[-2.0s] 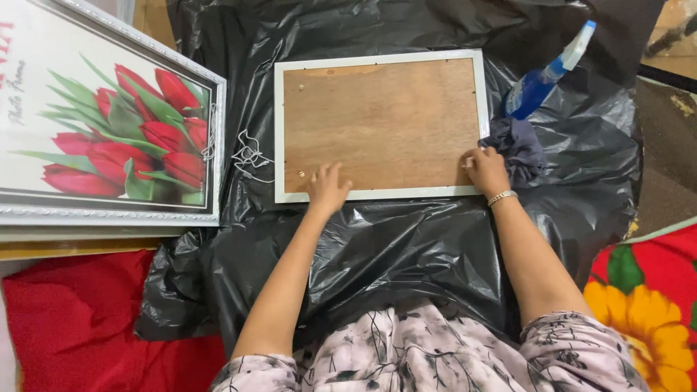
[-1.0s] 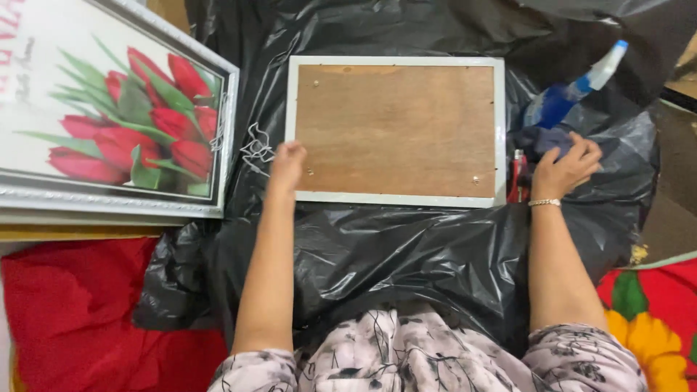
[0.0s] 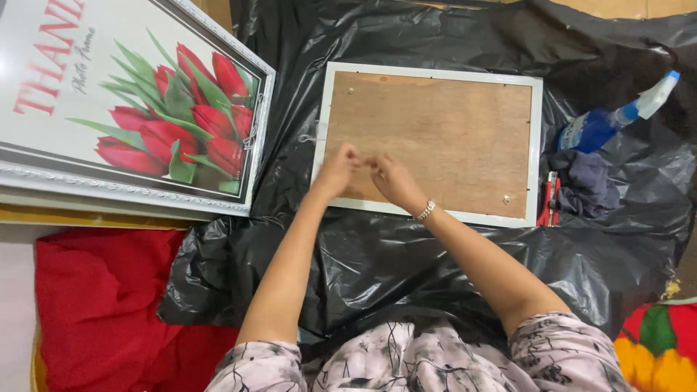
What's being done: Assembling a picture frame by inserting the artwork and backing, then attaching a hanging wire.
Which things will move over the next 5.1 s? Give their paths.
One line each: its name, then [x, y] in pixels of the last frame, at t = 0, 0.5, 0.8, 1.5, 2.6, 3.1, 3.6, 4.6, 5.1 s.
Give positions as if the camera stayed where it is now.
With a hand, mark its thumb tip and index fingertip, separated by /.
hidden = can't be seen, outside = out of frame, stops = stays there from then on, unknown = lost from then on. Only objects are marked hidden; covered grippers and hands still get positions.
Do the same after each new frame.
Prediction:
white hanging string: [360, 162] [396, 159] [427, 143] [384, 113] [372, 101] [376, 94] stops
left hand: [346, 165]/[356, 157] [364, 168]/[370, 161] [328, 162]/[328, 162] [331, 157]/[337, 142] [339, 178]/[342, 173] [339, 179]/[341, 170] [340, 178]/[342, 175] stops
right hand: [374, 175]/[367, 163] [436, 152]/[430, 155] [525, 128]/[518, 132] [476, 59]/[484, 43] [356, 177]/[358, 176] [355, 166]/[356, 165] [351, 170]/[351, 167] [349, 174]/[355, 157] [352, 176]/[347, 169]

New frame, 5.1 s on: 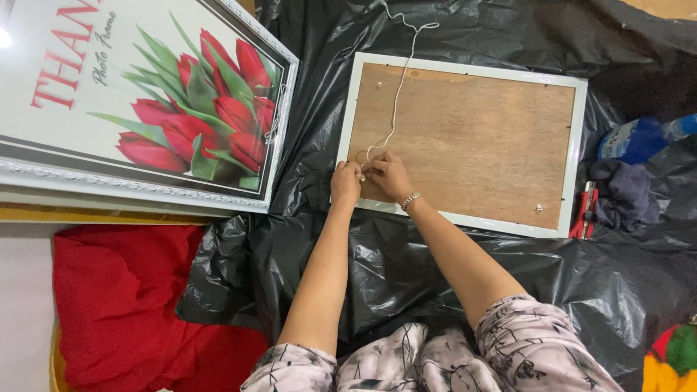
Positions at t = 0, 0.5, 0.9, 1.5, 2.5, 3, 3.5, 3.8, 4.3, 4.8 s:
white hanging string: [400, 87] [400, 87] [399, 87] [400, 88] [401, 86] [391, 89] [393, 91] [388, 101] [383, 106] [381, 112]
left hand: [359, 175]/[358, 177] [357, 176]/[358, 174] [356, 176]/[359, 174] [359, 180]/[357, 178] [360, 177]/[357, 178] [362, 159]/[364, 164] [363, 157]/[363, 158] [342, 168]/[336, 160] [341, 173]/[335, 165] [356, 176]/[351, 164]
right hand: [368, 177]/[364, 169] [369, 178]/[366, 172] [369, 178]/[367, 172] [371, 175]/[364, 170] [376, 172]/[365, 165] [368, 178]/[366, 168] [366, 175]/[367, 166] [370, 165]/[371, 162] [374, 163]/[372, 161] [391, 148]/[386, 144]

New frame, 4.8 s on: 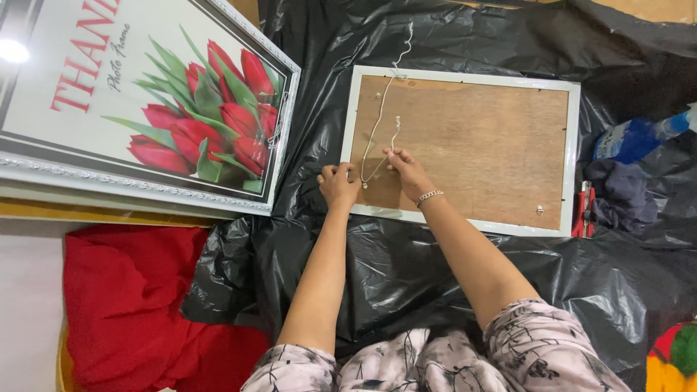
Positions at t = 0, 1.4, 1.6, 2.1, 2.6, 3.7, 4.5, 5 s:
left hand: [355, 181]/[350, 170] [361, 178]/[357, 177] [363, 175]/[360, 177] [366, 174]/[360, 162] [365, 176]/[366, 166] [364, 172]/[362, 169] stops
right hand: [389, 153]/[385, 149] [376, 185]/[377, 178] [373, 186]/[376, 180] [377, 183]/[377, 178] [373, 171]/[374, 168] [370, 168]/[372, 165] stops

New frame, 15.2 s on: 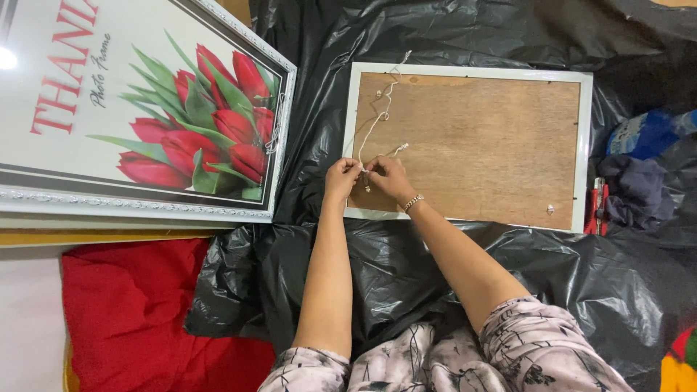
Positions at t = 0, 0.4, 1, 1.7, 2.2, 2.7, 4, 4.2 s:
right hand: [368, 176]/[369, 171] [367, 175]/[368, 172] [365, 177]/[367, 175] [368, 170]/[368, 171] [370, 167]/[371, 169] [375, 158]/[376, 164] [380, 164]/[376, 154] [366, 173]/[369, 166]

